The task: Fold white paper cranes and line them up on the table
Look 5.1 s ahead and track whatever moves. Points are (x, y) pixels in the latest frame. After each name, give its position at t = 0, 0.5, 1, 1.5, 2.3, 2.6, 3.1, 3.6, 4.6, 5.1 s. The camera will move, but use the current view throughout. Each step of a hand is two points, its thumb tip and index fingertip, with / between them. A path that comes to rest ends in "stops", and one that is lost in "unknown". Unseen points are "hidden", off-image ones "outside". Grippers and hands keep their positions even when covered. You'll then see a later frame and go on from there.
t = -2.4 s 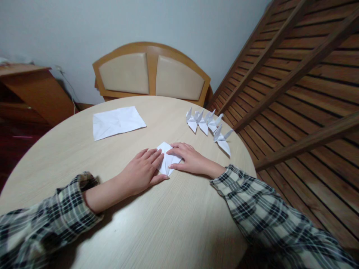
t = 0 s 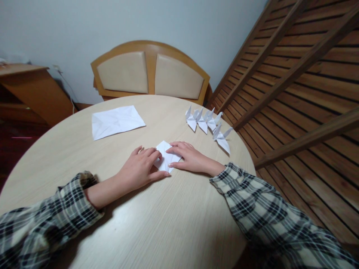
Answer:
left hand: (168, 172)/(161, 160) (159, 161)/(157, 159) (152, 151)/(157, 152) (152, 151)/(159, 148) (153, 153)/(158, 154) (152, 153)/(158, 155) (161, 162)/(163, 158) (158, 161)/(161, 160) (156, 163)/(165, 159) (153, 158)/(159, 156)
right hand: (169, 166)/(166, 153) (169, 167)/(165, 153) (169, 166)/(165, 153) (168, 166)/(166, 148) (168, 154)/(174, 157) (168, 157)/(174, 159) (171, 160)/(175, 158) (171, 161)/(175, 159) (171, 161)/(173, 160) (172, 153)/(168, 156)

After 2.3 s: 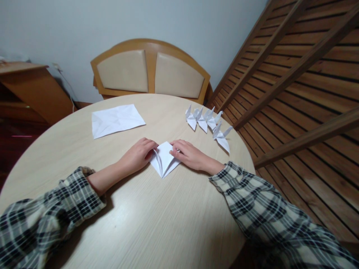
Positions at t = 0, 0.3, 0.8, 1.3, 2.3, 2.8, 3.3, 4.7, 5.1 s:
left hand: (152, 151)/(158, 153) (152, 151)/(158, 153) (161, 161)/(163, 157) (158, 159)/(161, 159) (156, 161)/(165, 158) (153, 157)/(159, 155) (152, 152)/(156, 152) (149, 141)/(156, 144) (151, 147)/(157, 144)
right hand: (168, 152)/(173, 156) (168, 156)/(174, 158) (171, 159)/(175, 157) (170, 160)/(175, 158) (171, 159)/(173, 158) (172, 152)/(168, 154) (172, 149)/(168, 156) (177, 145)/(180, 151) (178, 144)/(180, 150)

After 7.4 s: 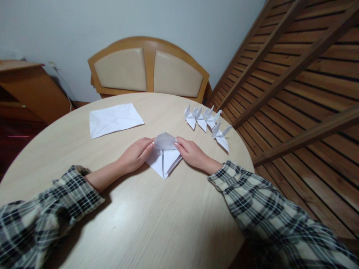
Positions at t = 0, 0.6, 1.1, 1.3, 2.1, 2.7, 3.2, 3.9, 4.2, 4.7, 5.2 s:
partly folded white origami paper: (164, 155) (164, 158) (161, 160) (161, 163) (158, 162) (159, 161) (160, 161) (158, 161) (162, 161) (164, 157) (164, 156)
left hand: (155, 145)/(160, 144) (156, 146)/(160, 152) (156, 147)/(154, 154) (156, 148)/(152, 155) (152, 144)/(156, 143) (153, 139)/(156, 147) (158, 144)/(158, 151) (157, 144)/(153, 153) stops
right hand: (175, 144)/(176, 149) (175, 144)/(178, 150) (171, 148)/(172, 153) (170, 149)/(171, 154) (168, 150)/(166, 154) (170, 149)/(172, 154) (170, 149)/(173, 154) (167, 150)/(168, 155) (171, 148)/(170, 152) (174, 145)/(178, 150) (178, 138)/(174, 143)

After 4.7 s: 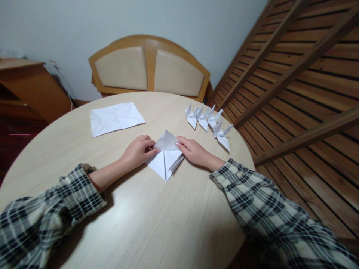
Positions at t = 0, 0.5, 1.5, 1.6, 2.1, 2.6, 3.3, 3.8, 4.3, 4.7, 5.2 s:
left hand: (159, 149)/(153, 153) (156, 147)/(153, 150) (159, 150)/(158, 153) (159, 151)/(156, 154) (160, 152)/(156, 155) (157, 149)/(155, 148) (158, 147)/(157, 147) (157, 145)/(158, 143) (157, 143)/(157, 138) (158, 144)/(158, 139) (158, 147)/(154, 150)
right hand: (175, 144)/(179, 149) (180, 137)/(175, 142) (179, 150)/(175, 151) (178, 148)/(175, 150) (178, 149)/(173, 146) (178, 149)/(173, 150) (173, 149)/(171, 151) (172, 149)/(171, 152) (170, 149)/(170, 151) (169, 151)/(170, 151) (169, 146)/(169, 149)

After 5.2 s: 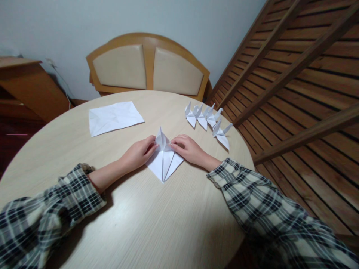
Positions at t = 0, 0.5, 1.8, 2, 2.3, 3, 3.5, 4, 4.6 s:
partly folded white origami paper: (163, 157) (165, 158) (164, 173) (163, 173) (161, 175) (161, 176) (167, 158) stops
left hand: (158, 147)/(153, 150) (159, 148)/(155, 151) (164, 152)/(159, 152) (163, 149)/(159, 153) (160, 145)/(162, 149) (145, 128)/(149, 134) (161, 148)/(165, 141) (165, 155)/(168, 146) (164, 157)/(167, 146)
right hand: (169, 145)/(169, 148) (169, 145)/(170, 150) (163, 155)/(169, 160) (163, 156)/(168, 160) (162, 157)/(167, 161) (162, 159)/(167, 162) (170, 145)/(175, 150) (171, 147)/(174, 143) (167, 173)/(163, 142)

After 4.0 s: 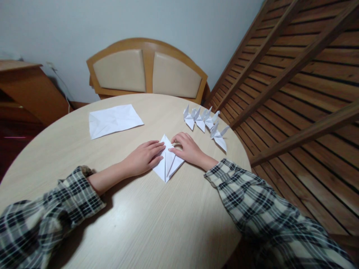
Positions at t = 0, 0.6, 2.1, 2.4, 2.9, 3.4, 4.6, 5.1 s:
partly folded white origami paper: (167, 158) (166, 158) (167, 154) (166, 154) (166, 154) (165, 150) (169, 141) (168, 147)
right hand: (169, 149)/(172, 145) (165, 175)/(161, 144) (179, 163)/(170, 150) (176, 160)/(170, 151) (179, 155)/(169, 152) (179, 150)/(170, 148) (179, 138)/(177, 140) (176, 143)/(175, 142)

